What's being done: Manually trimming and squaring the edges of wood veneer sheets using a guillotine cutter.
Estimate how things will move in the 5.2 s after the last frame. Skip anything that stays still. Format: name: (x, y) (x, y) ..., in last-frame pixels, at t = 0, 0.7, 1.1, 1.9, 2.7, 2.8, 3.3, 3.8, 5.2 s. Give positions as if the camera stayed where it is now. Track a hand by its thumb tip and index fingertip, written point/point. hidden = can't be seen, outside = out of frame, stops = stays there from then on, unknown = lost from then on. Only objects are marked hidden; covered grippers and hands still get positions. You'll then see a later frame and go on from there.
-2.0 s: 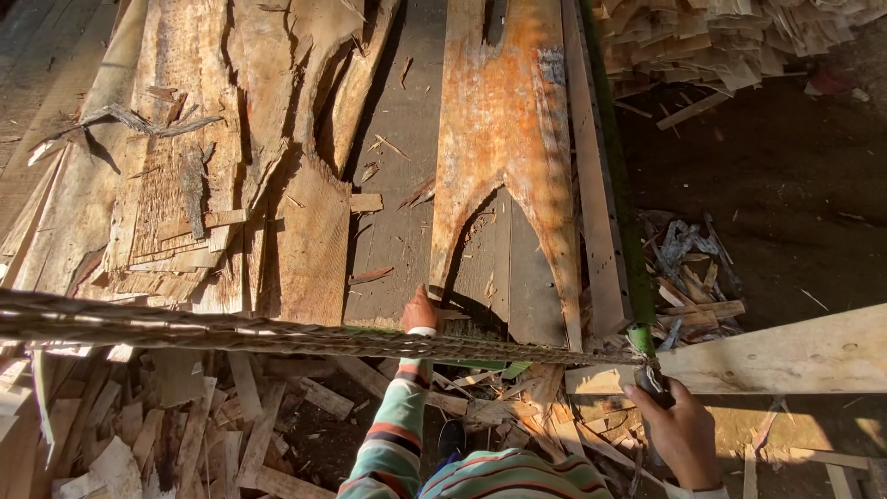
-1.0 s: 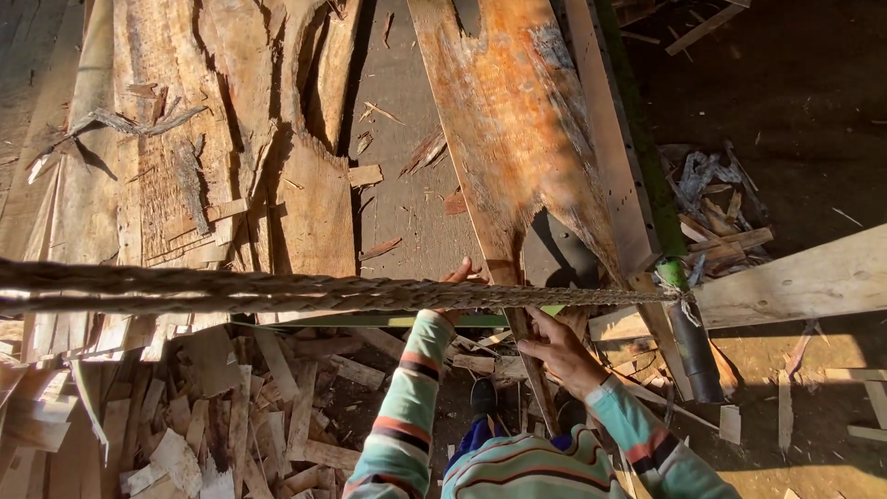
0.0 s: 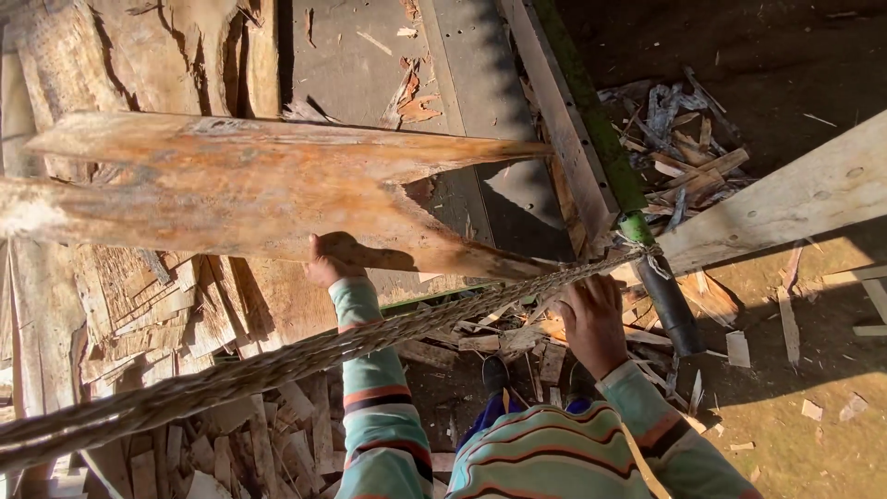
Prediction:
wide orange forked veneer sheet: (263, 187) (313, 246) (360, 231) (364, 202) (369, 192) (369, 193) (371, 190) (372, 181) (372, 221)
green guillotine blade arm with black handle: (593, 146) (593, 146) (582, 143) (578, 148) (565, 126) (566, 127) (574, 140) (582, 146) (630, 129)
left hand: (307, 237)/(313, 237) (371, 289)/(378, 299) (417, 263)/(422, 270) (440, 232)/(439, 239) (422, 233)/(424, 236) (423, 233)/(423, 237) (402, 238)/(406, 246) (396, 239)/(398, 244) outside/(836, 348)
right hand: (557, 305)/(566, 282) (636, 347)/(626, 336) (652, 292)/(645, 273) (616, 300)/(637, 282) (642, 297)/(661, 271) (643, 298)/(663, 269) (637, 298)/(660, 270) (633, 302)/(654, 274) (694, 341)/(694, 314)

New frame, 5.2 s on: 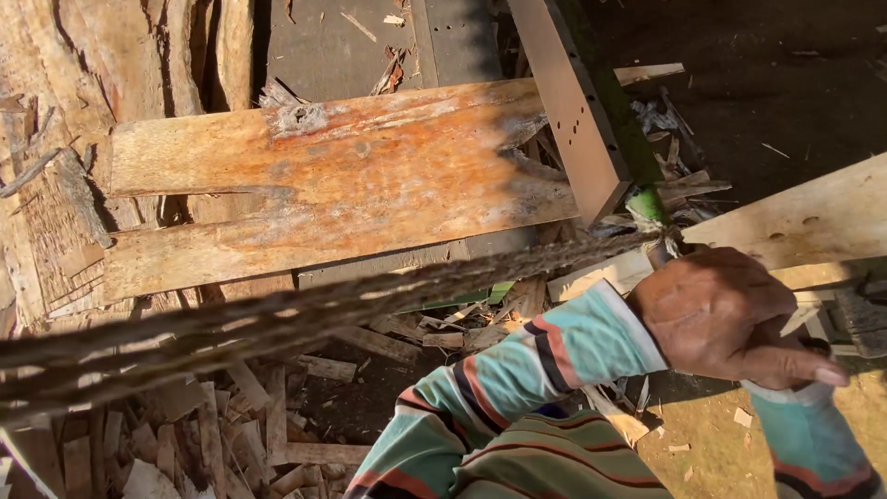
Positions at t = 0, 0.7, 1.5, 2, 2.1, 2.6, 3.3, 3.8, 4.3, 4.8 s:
wide orange forked veneer sheet: (353, 180) (353, 180) (371, 276) (363, 261) (343, 263) (382, 256) (387, 232) (369, 230) (116, 377) (73, 363)
green guillotine blade arm with black handle: (599, 118) (555, 142) (506, 122) (506, 122) (506, 122) (506, 122) (506, 122) (506, 122) hidden hidden
left hand: (797, 387)/(761, 329) (436, 262)/(441, 265) (338, 325)/(349, 327) (355, 312)/(344, 301) (330, 304)/(324, 297) (282, 168)/(291, 142) (369, 335)/(368, 329) (373, 348)/(360, 328) outside (202, 443)/(197, 410)
right hand: (643, 330)/(646, 305) (604, 293)/(617, 293) (563, 320)/(581, 298) (549, 332)/(584, 290) (543, 333)/(552, 295) (483, 370)/(490, 333) (535, 307)/(531, 307) (534, 304)/(529, 291) unknown

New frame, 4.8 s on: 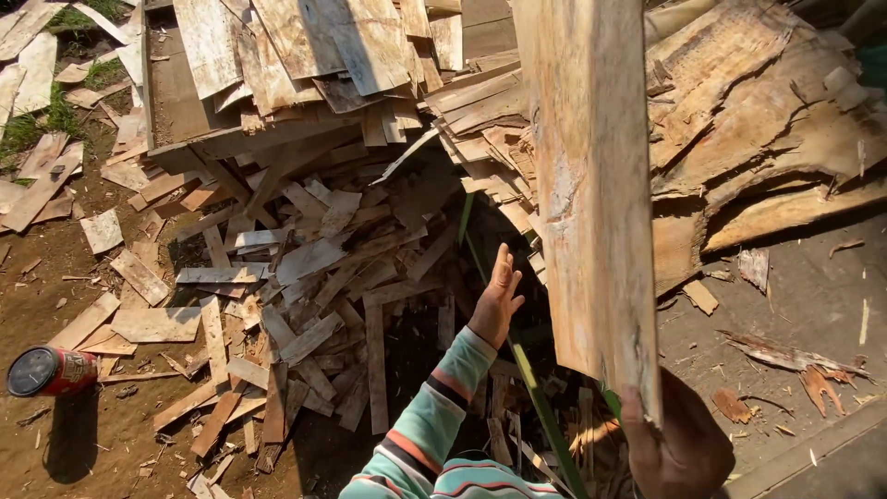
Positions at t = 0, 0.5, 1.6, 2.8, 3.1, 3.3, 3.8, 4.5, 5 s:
wide orange forked veneer sheet: (596, 180) (580, 270) outside stops
long gray bark piece: (600, 88) (600, 88) (600, 88) (600, 88) (600, 88) (606, 82) (609, 99) (600, 186) (600, 186)
small tan veneer scrap: (571, 135) (571, 135) (571, 135) (571, 135) (571, 135) (571, 135) (571, 135) (571, 135) (562, 183)
left hand: (512, 268)/(513, 246) (522, 339)/(524, 316) (274, 106)/(280, 104) (568, 176)/(575, 142) (580, 168)/(592, 144) (574, 172)/(592, 150) (558, 156)/(572, 138) (527, 227)/(546, 214) (540, 154)/(526, 130)
right hand: (637, 386)/(647, 384) (605, 446)/(641, 442) (378, 122)/(377, 104) (517, 316)/(526, 314) (508, 333)/(516, 330) (515, 346)/(527, 338) (527, 333)/(534, 329) (555, 225)/(575, 221) (548, 240)/(558, 243)

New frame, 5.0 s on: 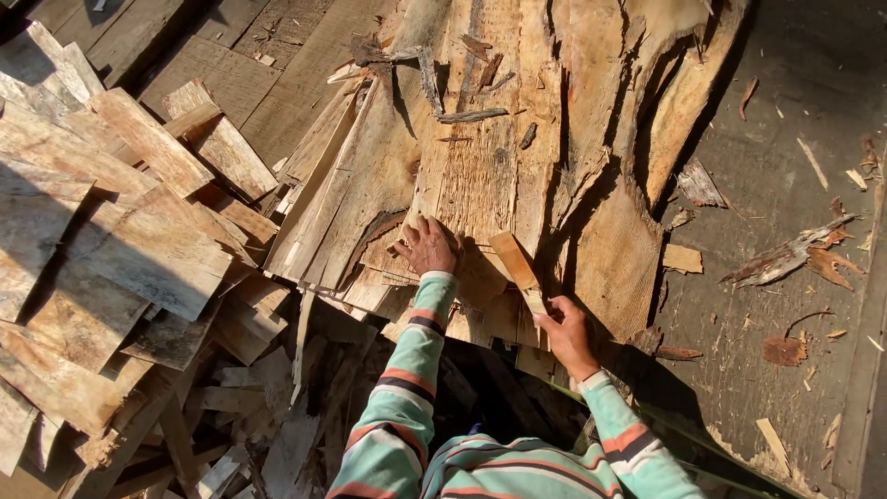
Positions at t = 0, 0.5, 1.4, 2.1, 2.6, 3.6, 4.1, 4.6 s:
long narrow veneer strip: (488, 104) (482, 99) (467, 91) (526, 128) (549, 177) outside outside outside
left hand: (458, 229)/(425, 214) (455, 234)/(435, 207) (450, 245)/(443, 204) (462, 240)/(459, 214) (554, 282)/(557, 276) outside outside outside/(754, 490)

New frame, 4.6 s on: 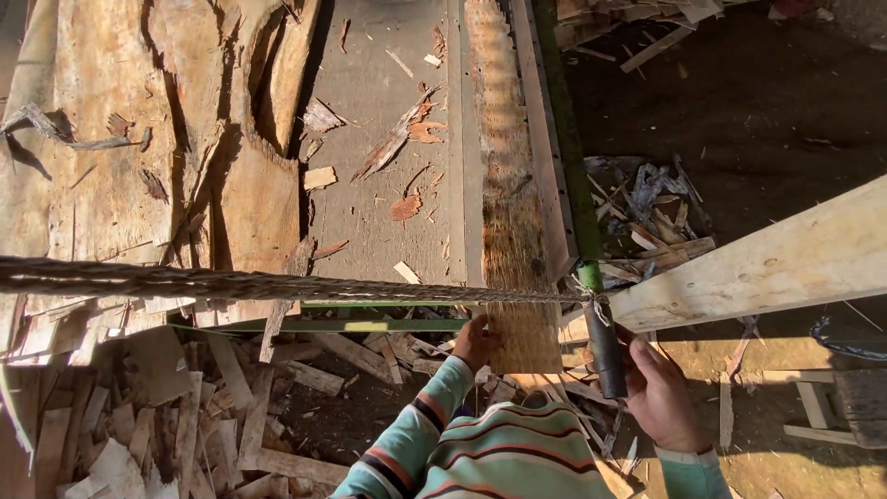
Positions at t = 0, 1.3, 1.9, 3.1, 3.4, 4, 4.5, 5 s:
green guillotine blade arm with black handle: (565, 159) (577, 174) (561, 196) (557, 167) (561, 170) (568, 154) (588, 155) (586, 166)
long narrow veneer strip: (510, 187) (515, 140) (516, 148) (463, 124) (472, 142) (500, 156) (505, 160) (506, 165)
left hand: (501, 337)/(501, 327) (501, 242)/(496, 239) (508, 247)/(500, 242) (471, 283)/(455, 260) (453, 285)/(451, 251) (504, 320)/(487, 284) (507, 313)/(491, 275) (511, 306)/(495, 270)
right hand: (634, 343)/(604, 332) (596, 335)/(609, 327) (565, 356)/(577, 351) (581, 347)/(595, 350) (583, 349)/(597, 357) (599, 338)/(605, 338) (615, 331)/(619, 334) (608, 327)/(612, 331)

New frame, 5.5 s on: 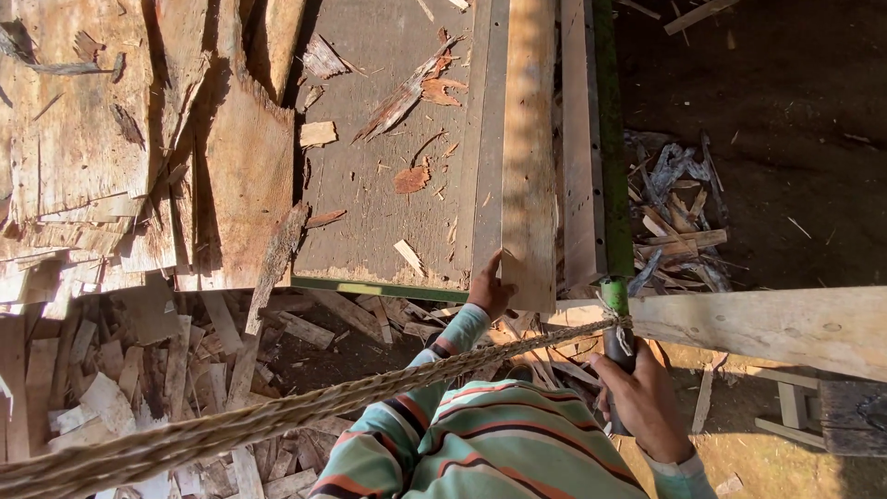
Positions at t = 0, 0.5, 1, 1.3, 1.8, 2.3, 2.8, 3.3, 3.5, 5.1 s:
green guillotine blade arm with black handle: (599, 166) (597, 167) (583, 171) (586, 167) (596, 155) (596, 158) (598, 184) (607, 179) (623, 178) hidden
long narrow veneer strip: (529, 139) (533, 129) (528, 133) (481, 147) (440, 160) (336, 236) (309, 228) (338, 191) (349, 189) (289, 302)
left hand: (516, 288)/(502, 248) (522, 254)/(508, 218) (514, 260)/(499, 223) (432, 317)/(426, 275) (402, 307)/(427, 309) (230, 344)/(239, 333) (190, 260)/(189, 260) (243, 197)/(232, 198) (246, 195)/(245, 197) (177, 321)/(177, 313)
right hand: (593, 355)/(604, 357) (587, 350)/(607, 348) (567, 355)/(589, 343) (574, 360)/(598, 346) (589, 365)/(610, 367) (590, 362)/(613, 363) (591, 367)/(607, 362) (611, 365)/(631, 368) (618, 363)/(637, 369) (546, 360)/(534, 342)

